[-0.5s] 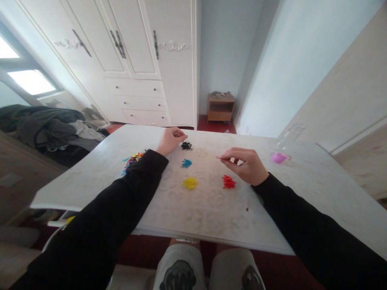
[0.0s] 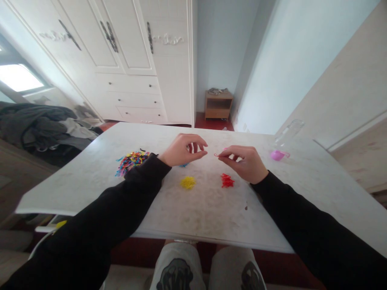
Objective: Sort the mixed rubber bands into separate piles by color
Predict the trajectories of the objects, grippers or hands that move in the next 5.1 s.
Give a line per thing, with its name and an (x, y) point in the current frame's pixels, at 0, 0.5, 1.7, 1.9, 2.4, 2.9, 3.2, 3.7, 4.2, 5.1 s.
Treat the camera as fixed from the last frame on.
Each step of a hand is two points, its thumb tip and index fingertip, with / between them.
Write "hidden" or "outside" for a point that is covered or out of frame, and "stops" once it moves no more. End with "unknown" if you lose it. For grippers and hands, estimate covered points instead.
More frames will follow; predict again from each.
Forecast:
red rubber band: (216, 155) (216, 157) (225, 170) (227, 176) hidden hidden hidden hidden hidden hidden
blue rubber band: hidden hidden hidden hidden hidden (162, 166) hidden hidden hidden (174, 149)
left hand: (207, 153)/(207, 149) (213, 156)/(212, 159) (206, 153)/(205, 156) (205, 152)/(203, 155) (173, 149)/(168, 149) (159, 171)/(162, 168) (159, 169)/(162, 168) (163, 161)/(167, 160) (160, 163)/(164, 158) (177, 149)/(179, 149)
right hand: (219, 157)/(218, 159) (219, 157)/(218, 160) (229, 169)/(231, 172) (230, 176)/(233, 178) (225, 167)/(232, 172) (224, 166)/(231, 171) (223, 167)/(231, 171) stops

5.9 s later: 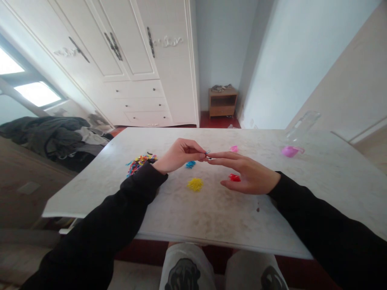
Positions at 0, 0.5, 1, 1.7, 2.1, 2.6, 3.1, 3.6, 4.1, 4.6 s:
blue rubber band: (207, 152) (197, 155) (195, 164) hidden hidden hidden hidden hidden hidden hidden
black rubber band: (208, 157) (211, 154) (212, 158) (208, 158) (188, 139) hidden hidden hidden hidden hidden
left hand: (206, 158)/(205, 155) (196, 160)/(194, 158) (193, 164)/(192, 164) (204, 156)/(204, 158) (188, 140)/(184, 139) (173, 140)/(171, 140) (149, 150)/(156, 144) (147, 155)/(157, 150) (152, 156)/(158, 150) (152, 153)/(159, 146)
right hand: (223, 182)/(205, 164) (224, 172)/(212, 163) (224, 172)/(214, 167) (223, 175)/(211, 167) (223, 175)/(213, 170) (223, 174)/(215, 173) (223, 175)/(216, 176) (222, 176)/(217, 178) stops

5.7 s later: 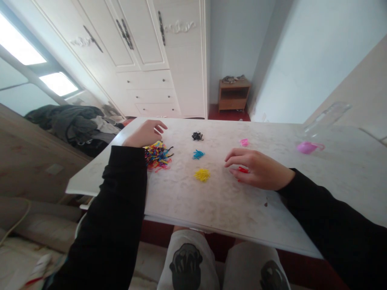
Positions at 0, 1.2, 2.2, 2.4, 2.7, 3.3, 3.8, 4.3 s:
black rubber band: hidden (164, 134) (166, 135) (167, 134) (167, 134) (167, 135) (168, 138) (188, 133)
left hand: (161, 139)/(167, 132) (162, 135)/(165, 128) (168, 139)/(169, 132) (167, 139)/(168, 131) (168, 139)/(169, 132) (167, 139)/(169, 132) (167, 141)/(173, 135) (189, 136)/(186, 130)

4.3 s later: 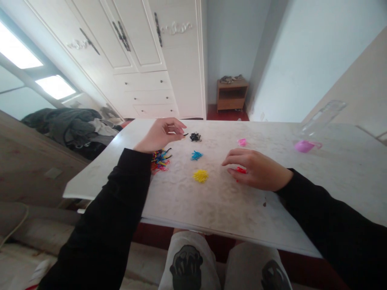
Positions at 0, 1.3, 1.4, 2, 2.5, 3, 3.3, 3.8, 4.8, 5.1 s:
black rubber band: (186, 135) (212, 154) (212, 152) (194, 132) hidden hidden hidden hidden hidden hidden
yellow rubber band: hidden (207, 158) (209, 157) (208, 167) (209, 172) (206, 173) hidden hidden hidden hidden
left hand: (186, 138)/(184, 131) (213, 156)/(207, 151) (212, 155)/(206, 150) (196, 134)/(190, 131) (191, 129)/(190, 127) (191, 132)/(191, 128) (188, 131)/(190, 127) (180, 130)/(182, 125) (157, 153)/(159, 152) (152, 149)/(153, 146)
right hand: (229, 169)/(223, 170) (225, 177)/(204, 162) (225, 176)/(205, 163) (223, 179)/(207, 171) (222, 182)/(208, 177) (220, 187)/(204, 181) (219, 187)/(202, 179) (220, 185)/(204, 176) (229, 166)/(223, 165) (229, 165)/(224, 164)

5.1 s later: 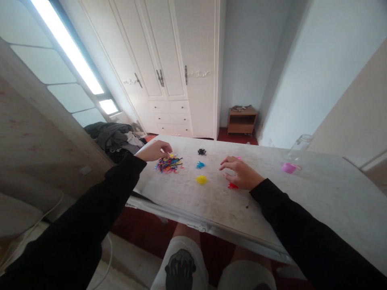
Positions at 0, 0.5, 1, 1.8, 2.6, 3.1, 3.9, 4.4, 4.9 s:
blue rubber band: hidden hidden hidden hidden hidden hidden (179, 153) (219, 154) (215, 156)
left hand: (170, 156)/(170, 154) (170, 157)/(170, 155) (169, 157)/(169, 157) (169, 158)/(170, 158) (168, 158)/(168, 155) (169, 161)/(170, 158) (181, 153)/(178, 151) (221, 155)/(217, 152) (218, 157)/(214, 155)
right hand: (224, 174)/(220, 173) (224, 174)/(220, 174) (224, 175)/(220, 175) (224, 175)/(220, 176) (224, 177)/(220, 177) (224, 177)/(220, 178) (223, 176)/(219, 176) (225, 173)/(214, 159) (225, 173)/(213, 158)

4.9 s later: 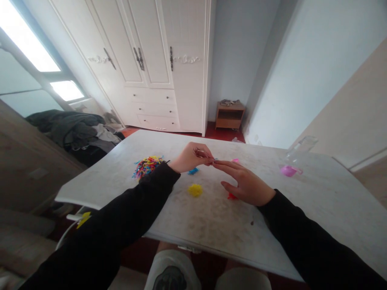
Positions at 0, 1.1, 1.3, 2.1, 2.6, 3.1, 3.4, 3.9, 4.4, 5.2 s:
blue rubber band: (213, 161) (195, 167) hidden hidden hidden hidden hidden hidden hidden hidden
black rubber band: (213, 163) (215, 166) (214, 166) (201, 145) (195, 151) hidden hidden hidden hidden hidden
left hand: (217, 163)/(211, 159) (194, 164)/(198, 165) (202, 164)/(206, 162) (199, 148)/(198, 150) (193, 151)/(193, 151) (173, 151)/(174, 151) (168, 156)/(168, 154) (161, 158)/(165, 154) (161, 156)/(167, 151) (205, 164)/(201, 157)
right hand: (224, 181)/(209, 164) (224, 179)/(214, 170) (223, 179)/(214, 171) (223, 182)/(211, 170) (223, 183)/(213, 178) (223, 184)/(214, 180) (222, 185)/(214, 181) (223, 184)/(214, 180) (222, 184)/(214, 181) (222, 184)/(212, 175)

